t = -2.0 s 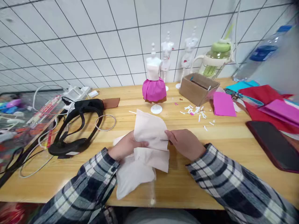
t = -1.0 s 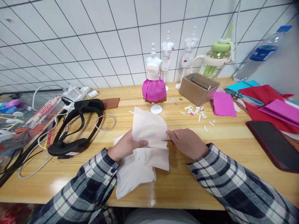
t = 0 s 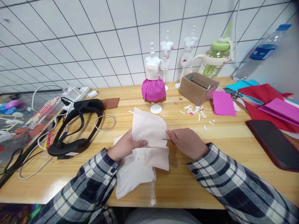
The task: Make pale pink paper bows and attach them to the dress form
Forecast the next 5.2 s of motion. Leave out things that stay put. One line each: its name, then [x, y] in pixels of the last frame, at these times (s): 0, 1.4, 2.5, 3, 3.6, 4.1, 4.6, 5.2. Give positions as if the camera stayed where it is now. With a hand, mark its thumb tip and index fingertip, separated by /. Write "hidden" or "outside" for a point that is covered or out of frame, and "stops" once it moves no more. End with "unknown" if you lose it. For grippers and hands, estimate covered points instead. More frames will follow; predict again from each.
left hand: [150, 142]/[150, 131] [151, 144]/[151, 131] [153, 144]/[151, 132] [153, 144]/[152, 132] [154, 144]/[152, 132] stops
right hand: [167, 131]/[174, 143] [167, 130]/[171, 141] [166, 131]/[171, 134] [166, 131]/[171, 135] [166, 132]/[171, 139] stops

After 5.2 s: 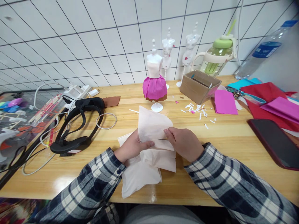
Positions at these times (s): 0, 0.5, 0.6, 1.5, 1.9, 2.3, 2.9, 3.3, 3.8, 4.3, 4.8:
large pale pink paper sheet: [147, 159] [147, 159] [147, 160] [148, 161] [148, 162] [148, 163] [148, 164] [148, 165] [148, 166] stops
black thread snips: [166, 140] [165, 140] [165, 141] [164, 142] [164, 143] [163, 143] [162, 143] stops
left hand: [157, 143]/[156, 128] [157, 144]/[157, 129] [157, 145]/[157, 130] [158, 146]/[159, 132] [159, 147]/[160, 131] [159, 148]/[161, 132] [159, 148]/[162, 134] [159, 149]/[163, 135] [160, 149]/[162, 134] [160, 150]/[163, 136] [162, 151]/[162, 134]
right hand: [165, 131]/[170, 138] [165, 131]/[170, 138] [164, 131]/[169, 138] [163, 132]/[168, 139] [163, 134]/[167, 140] [162, 134]/[166, 140] [162, 134]/[165, 140] stops

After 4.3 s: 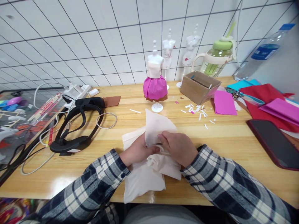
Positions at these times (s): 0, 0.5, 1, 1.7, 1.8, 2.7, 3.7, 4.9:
left hand: [160, 150]/[163, 136] [162, 151]/[162, 133] [160, 143]/[161, 130] [160, 147]/[162, 130] stops
right hand: [160, 136]/[163, 141] [160, 135]/[165, 141] [164, 131]/[169, 138] [162, 133]/[167, 140] [162, 133]/[167, 140] [160, 135]/[166, 141] [163, 133]/[167, 140] [164, 134]/[169, 140]

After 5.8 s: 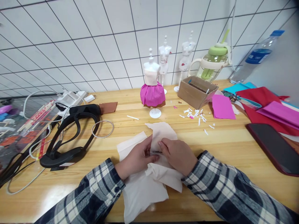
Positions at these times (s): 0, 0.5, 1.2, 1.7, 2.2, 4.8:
left hand: [158, 157]/[157, 148] [159, 157]/[158, 146] [160, 158]/[159, 146] [159, 158]/[159, 146] [160, 159]/[159, 142] unknown

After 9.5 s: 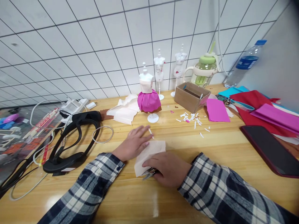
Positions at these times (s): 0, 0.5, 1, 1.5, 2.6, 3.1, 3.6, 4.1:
small pale pink paper square: [150, 156] [155, 148] [153, 146] [153, 143] [154, 141] [154, 141] [152, 138] [155, 149]
black thread snips: [151, 173] [172, 138] [178, 131] [194, 118] [190, 123] stops
thin white paper strip: [151, 133] [157, 133] hidden hidden hidden hidden hidden hidden
left hand: [148, 143]/[154, 134] [146, 151]/[148, 142] [148, 156]/[151, 156] [148, 153]/[148, 154] [148, 155]/[150, 149] [147, 154]/[151, 154] [148, 151]/[149, 152] [142, 157]/[146, 158]
right hand: [154, 175]/[144, 167] [167, 140]/[159, 136] [176, 131]/[169, 127] [192, 119]/[188, 114] [160, 161]/[159, 156] [160, 160]/[156, 155] [159, 155]/[158, 155] [167, 139]/[168, 135]

